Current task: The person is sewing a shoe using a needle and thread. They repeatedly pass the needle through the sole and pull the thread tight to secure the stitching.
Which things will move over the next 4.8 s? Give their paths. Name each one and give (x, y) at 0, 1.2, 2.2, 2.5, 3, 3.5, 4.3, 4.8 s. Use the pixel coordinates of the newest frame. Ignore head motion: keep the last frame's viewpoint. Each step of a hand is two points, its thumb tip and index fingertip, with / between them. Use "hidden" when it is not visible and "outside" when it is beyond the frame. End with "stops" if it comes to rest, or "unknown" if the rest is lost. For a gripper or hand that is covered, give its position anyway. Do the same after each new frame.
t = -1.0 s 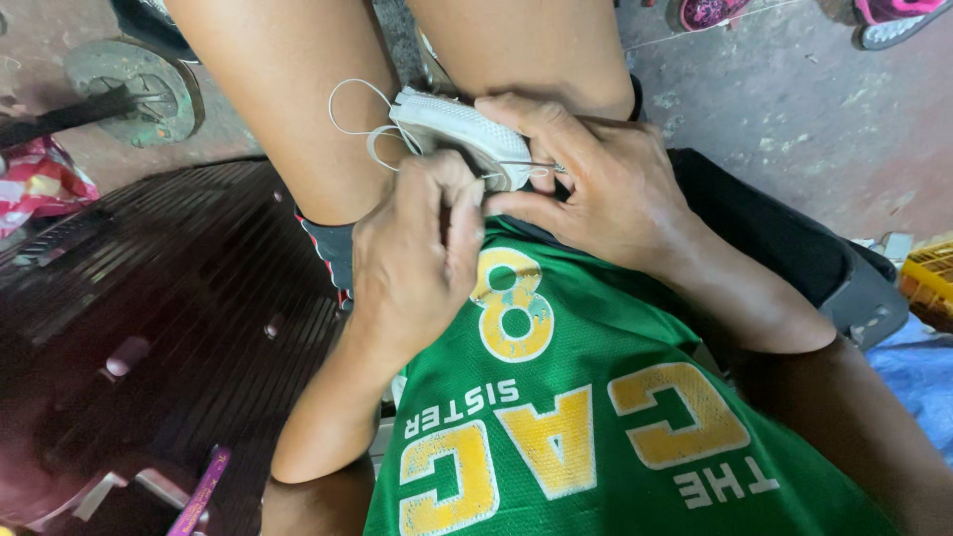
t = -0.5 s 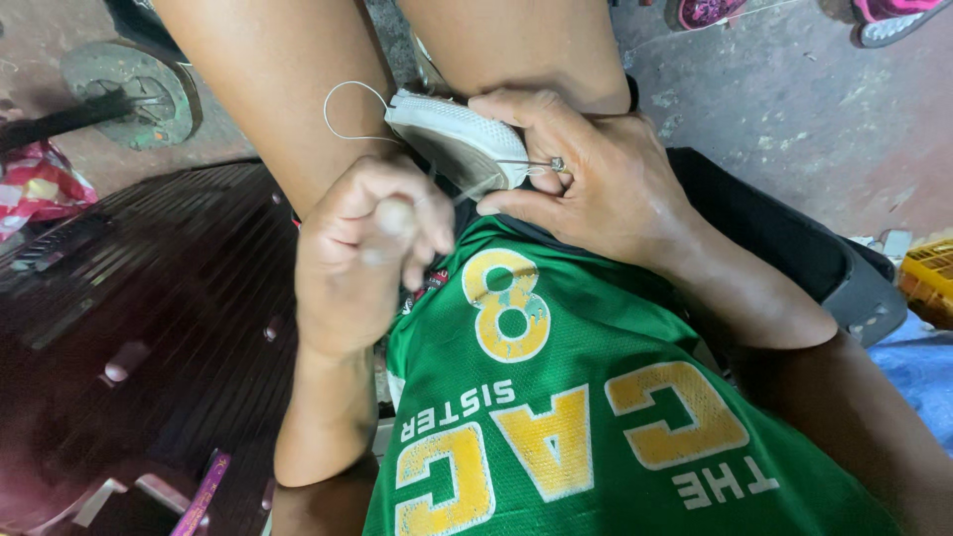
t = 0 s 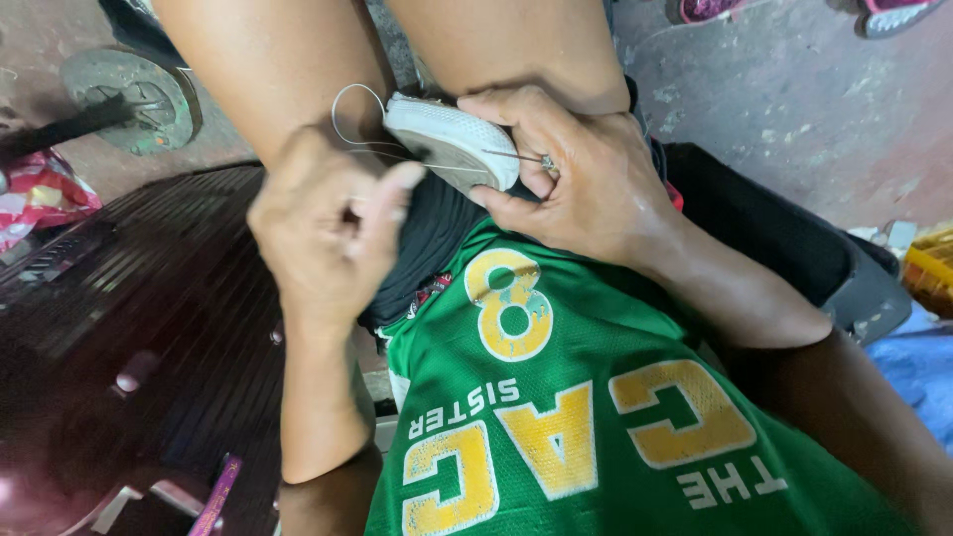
small white-soled sneaker: (451, 143) (463, 151) (458, 166) (460, 166) (479, 132) (482, 133) (470, 139) (493, 127)
sewing awl with yellow handle: (529, 158) (611, 87) (528, 189) (526, 187) (550, 135) (598, 119) (584, 124) (660, 111)
white sewing thread: (402, 161) (433, 205) (423, 172) (425, 170) (448, 132) (455, 129) (456, 150) (447, 161)
left hand: (429, 173)/(379, 210) (500, 197)/(421, 219) (509, 210)/(425, 130) (510, 212)/(429, 124) (520, 172)/(448, 91) (527, 165)/(453, 87) (464, 179)/(414, 139) (355, 197)/(341, 187)
right hand: (479, 200)/(472, 101) (571, 119)/(586, 148) (559, 189)/(527, 171) (559, 190)/(527, 169) (585, 139)/(558, 123) (595, 119)/(574, 118) (558, 143)/(569, 127) (620, 121)/(630, 118)

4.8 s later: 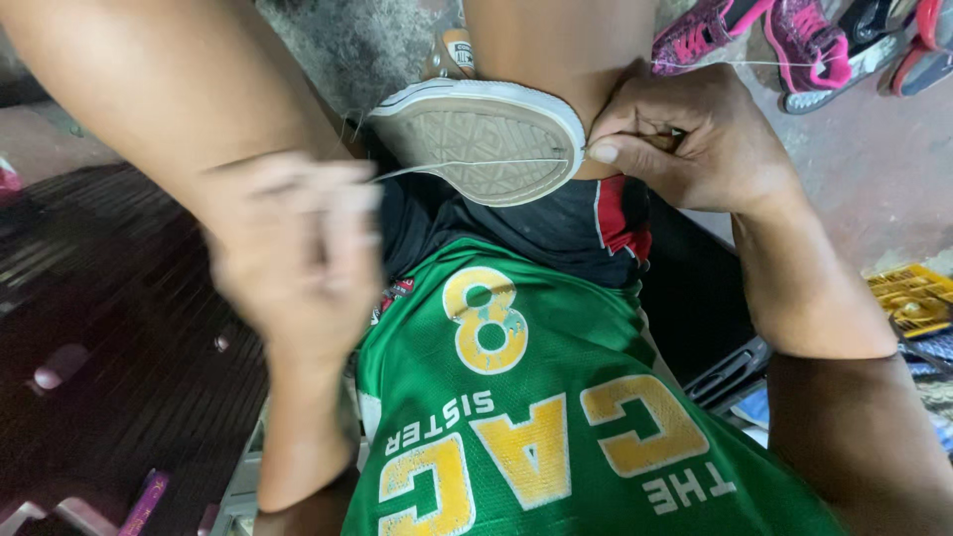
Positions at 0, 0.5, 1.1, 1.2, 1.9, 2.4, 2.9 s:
small white-soled sneaker: (479, 141) (487, 137) (467, 152) (461, 154) (454, 150) (458, 141) (463, 140)
sewing awl with yellow handle: (633, 143) (621, 146) (587, 166) (576, 169) (526, 183) (527, 175) (561, 165)
white sewing thread: (439, 165) (518, 160) (435, 216) (447, 217) (485, 188) (489, 182) (495, 173)
left hand: (344, 191)/(331, 179) (496, 169)/(477, 154) (382, 232)/(384, 234) (384, 212)/(392, 210) (480, 194)/(469, 185) (477, 192)/(467, 186) (519, 187)/(477, 161)
right hand: (597, 148)/(606, 146) (591, 147)/(602, 147) (562, 170)/(555, 162) (553, 177)/(546, 165) (539, 181)/(532, 170) (538, 183)/(543, 164) (539, 188)/(612, 161)

